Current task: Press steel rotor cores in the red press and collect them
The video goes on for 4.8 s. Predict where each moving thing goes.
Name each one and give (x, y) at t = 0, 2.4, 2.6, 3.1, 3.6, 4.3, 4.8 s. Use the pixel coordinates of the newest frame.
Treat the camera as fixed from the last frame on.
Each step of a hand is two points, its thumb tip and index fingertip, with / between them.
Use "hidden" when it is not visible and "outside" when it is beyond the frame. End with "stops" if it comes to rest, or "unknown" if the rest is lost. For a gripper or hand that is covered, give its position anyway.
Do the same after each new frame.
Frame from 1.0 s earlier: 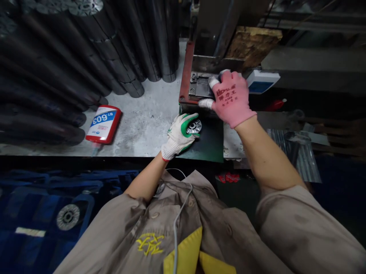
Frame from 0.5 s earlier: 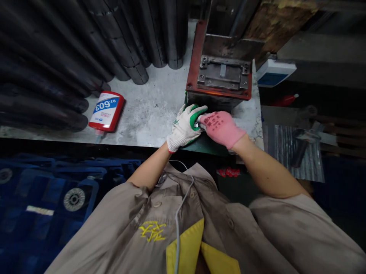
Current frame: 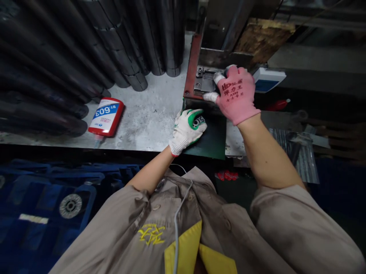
left hand: (205, 124)/(202, 112) (209, 131)/(200, 110) (208, 132)/(202, 111) (206, 131)/(205, 112) (206, 124)/(203, 111) stops
right hand: (208, 88)/(219, 87) (209, 100)/(211, 95) (214, 93)/(222, 89) (200, 126)/(200, 127) (208, 92)/(216, 93) (207, 112)/(207, 106) (211, 106)/(210, 105)

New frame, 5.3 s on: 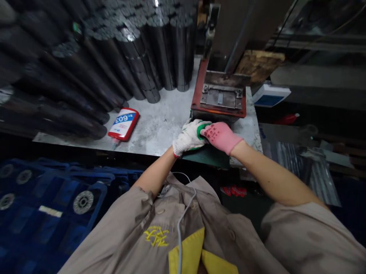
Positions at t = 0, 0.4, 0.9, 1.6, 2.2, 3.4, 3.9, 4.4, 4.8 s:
slotted steel rotor core: (202, 132) (205, 129) (206, 128) (203, 137) (211, 137) (206, 142) (58, 184) (54, 191) (56, 195)
left hand: (209, 142)/(211, 125) (212, 131)/(211, 124) (214, 136)/(212, 121) (211, 138)/(209, 124) (220, 142)/(220, 126) (215, 146)/(213, 129) (72, 175)/(50, 174) (66, 181)/(52, 178) (137, 123)/(118, 104)
right hand: (207, 134)/(205, 137) (227, 136)/(223, 133) (216, 148)/(217, 138) (225, 138)/(226, 128) (225, 140)/(223, 133) (231, 150)/(235, 129) unknown

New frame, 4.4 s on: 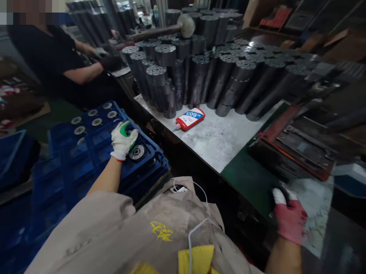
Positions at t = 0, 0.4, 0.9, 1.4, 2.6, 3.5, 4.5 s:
slotted steel rotor core: (244, 65) (244, 65) (244, 65) (244, 65) (252, 102) (263, 165) (259, 166)
tall stack of steel rotor cores: (233, 92) (233, 92) (233, 92) (229, 94) (230, 125) (236, 125) (236, 125)
left hand: (137, 131)/(132, 124) (211, 123)/(205, 103) (226, 98)/(220, 94) (244, 89)/(232, 69) (257, 111)/(262, 89) (256, 175)/(258, 153) (258, 172)/(260, 156)
right hand: (275, 187)/(277, 182) (267, 183)/(267, 176) (222, 129)/(231, 118) (217, 112)/(223, 108) (215, 140)/(226, 133) (282, 180)/(288, 172) unknown

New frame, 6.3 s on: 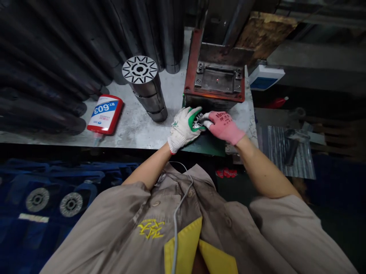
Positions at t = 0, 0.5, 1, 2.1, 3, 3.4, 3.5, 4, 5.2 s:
right hand: (204, 117)/(202, 123) (205, 87)/(215, 87) (200, 125)/(196, 128) (205, 87)/(214, 87) (214, 86)/(221, 86) (200, 115)/(203, 121) (202, 116)/(203, 119) (208, 99)/(208, 100) (201, 118)/(203, 120)

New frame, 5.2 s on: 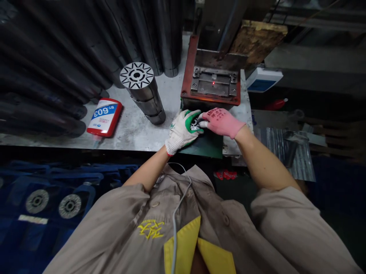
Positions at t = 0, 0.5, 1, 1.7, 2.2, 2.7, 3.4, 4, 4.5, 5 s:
left hand: (204, 131)/(199, 112) (204, 132)/(199, 113) (204, 125)/(201, 112) (206, 130)/(198, 112) (204, 133)/(199, 113) (203, 125)/(199, 112) (205, 131)/(195, 111) (203, 131)/(199, 114) (203, 123)/(199, 111) (206, 133)/(198, 111)
right hand: (198, 120)/(201, 122) (204, 109)/(201, 106) (199, 105)/(205, 98) (202, 119)/(200, 116) (204, 109)/(203, 109) (203, 103)/(208, 97) unknown

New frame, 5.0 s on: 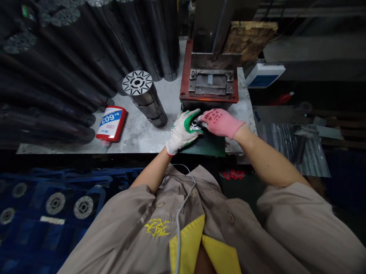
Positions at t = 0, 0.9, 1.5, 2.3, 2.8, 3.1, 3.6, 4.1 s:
hammer with dark handle: (300, 148) (300, 148) (300, 148) (300, 143) (300, 141) (297, 134) (284, 110) (248, 118)
left hand: (206, 133)/(198, 112) (207, 133)/(196, 112) (205, 123)/(200, 119) unknown
right hand: (202, 120)/(200, 121) (201, 122)/(199, 122) (209, 127)/(205, 126) unknown

